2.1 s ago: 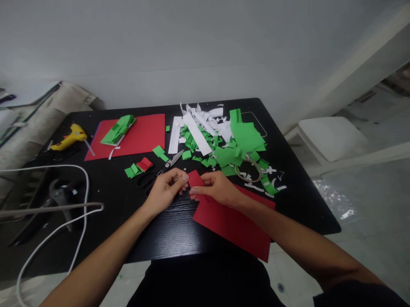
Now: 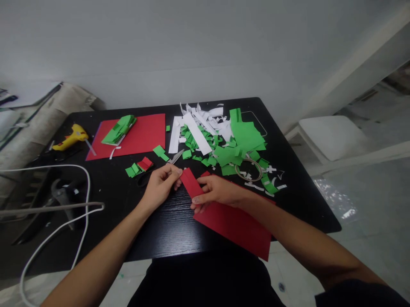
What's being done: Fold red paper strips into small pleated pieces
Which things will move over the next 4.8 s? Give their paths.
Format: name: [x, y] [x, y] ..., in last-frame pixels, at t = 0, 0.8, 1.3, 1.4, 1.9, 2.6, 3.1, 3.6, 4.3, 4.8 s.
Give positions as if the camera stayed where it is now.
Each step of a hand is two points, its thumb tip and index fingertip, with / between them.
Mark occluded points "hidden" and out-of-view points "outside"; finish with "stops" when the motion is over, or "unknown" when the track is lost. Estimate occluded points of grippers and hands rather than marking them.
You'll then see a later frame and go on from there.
red paper strip: [192, 184] [195, 181] [198, 177] [199, 178] [196, 180] [197, 177] [195, 178] [196, 186] [200, 199] [199, 198]
left hand: [183, 170]/[180, 179] [187, 172]/[187, 176] [190, 178]/[188, 169] [190, 178]/[188, 169] [186, 173]/[185, 167] [186, 174]/[183, 166] [192, 179]/[187, 170] [191, 179]/[190, 175] [192, 183]/[190, 179] [191, 182]/[195, 181]
right hand: [190, 203]/[188, 194] [196, 177]/[195, 169] [193, 182]/[193, 173] [194, 183]/[193, 173] [198, 184]/[191, 172] [197, 179]/[193, 170] [199, 178]/[193, 173] [197, 182]/[193, 173] [194, 183]/[196, 178] [197, 179]/[196, 177]

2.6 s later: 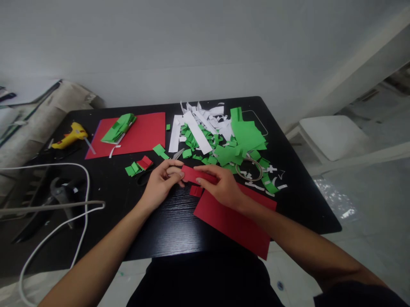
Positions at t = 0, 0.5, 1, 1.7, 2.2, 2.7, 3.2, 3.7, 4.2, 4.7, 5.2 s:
red paper strip: [197, 176] [195, 177] [196, 185] [200, 198] [199, 198] [195, 200] [191, 199] [190, 178] [188, 180] [188, 176] [186, 175]
left hand: [186, 173]/[183, 165] [192, 178]/[187, 169] [191, 179]/[190, 174] [192, 182]/[190, 178] [191, 181]/[195, 180] [191, 181]/[194, 182] [192, 182]/[190, 183] [193, 183]/[195, 180] [193, 185]/[199, 176] [188, 183]/[191, 179] [182, 181]/[191, 182]
right hand: [197, 179]/[193, 170] [199, 177]/[193, 173] [197, 182]/[193, 172] [194, 182]/[196, 177] [197, 178]/[196, 176] [195, 180]/[196, 178] [195, 182]/[198, 178] [199, 175]/[200, 170] [196, 178]/[199, 174] [198, 173]/[201, 171] [197, 176]/[198, 167]

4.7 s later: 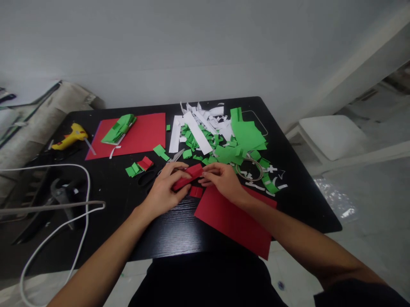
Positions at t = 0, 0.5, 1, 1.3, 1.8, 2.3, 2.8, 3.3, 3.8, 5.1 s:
red paper strip: [188, 177] [186, 175] [185, 180] [183, 171] [186, 162] [189, 167] [187, 170] [188, 170] [188, 170] [194, 163]
left hand: [188, 183]/[192, 179] [183, 182]/[191, 182] [178, 182]/[190, 187] [180, 176]/[172, 156] [186, 180]/[179, 181] [170, 184]/[176, 190] [170, 186]/[167, 193] [177, 176]/[178, 196] [183, 174]/[180, 186] [190, 180]/[189, 174]
right hand: [198, 173]/[202, 172] [198, 177]/[198, 168] [196, 182]/[191, 178] [195, 178]/[197, 174] [194, 179]/[198, 173] [215, 184]/[212, 170] [206, 170]/[207, 177] [200, 172]/[203, 178] [197, 182]/[193, 172] [197, 179]/[199, 173]

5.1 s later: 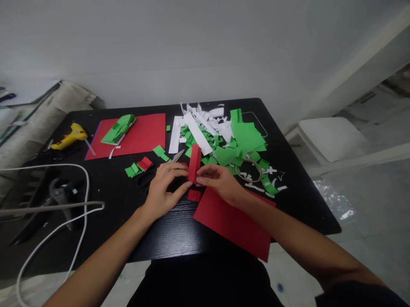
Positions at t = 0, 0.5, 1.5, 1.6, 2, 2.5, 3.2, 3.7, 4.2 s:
red paper strip: [194, 164] [194, 179] [199, 192] [198, 195] [192, 201] [189, 200] [187, 203] [190, 202] [190, 199]
right hand: [196, 180]/[198, 174] [195, 181]/[199, 177] [196, 181]/[195, 179] [195, 181]/[196, 176] [193, 185]/[193, 178] [198, 183]/[191, 177] [199, 191]/[191, 192] [200, 187]/[193, 187] [198, 187]/[194, 186]

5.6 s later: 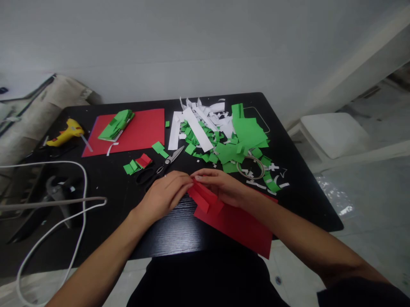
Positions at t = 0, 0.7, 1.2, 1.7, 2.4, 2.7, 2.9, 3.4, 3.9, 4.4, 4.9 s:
right hand: [194, 180]/[192, 176] [195, 180]/[194, 177] [194, 182]/[194, 179] [192, 185]/[193, 179] [195, 184]/[195, 178] [194, 189]/[197, 182] [196, 186]/[196, 183] [198, 182]/[196, 184] [197, 182]/[196, 185] [196, 184]/[195, 185] [198, 175]/[192, 171]

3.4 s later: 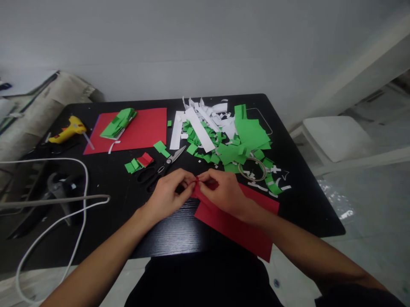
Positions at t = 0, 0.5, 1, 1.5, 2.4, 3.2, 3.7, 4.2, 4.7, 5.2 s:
right hand: [199, 183]/[197, 184] [198, 183]/[197, 185] [197, 184]/[196, 185] [199, 175]/[193, 171] [197, 177]/[193, 172] [198, 177]/[194, 171] [198, 178]/[195, 170] [197, 181]/[193, 176] [197, 181]/[193, 177] [197, 179]/[195, 173]

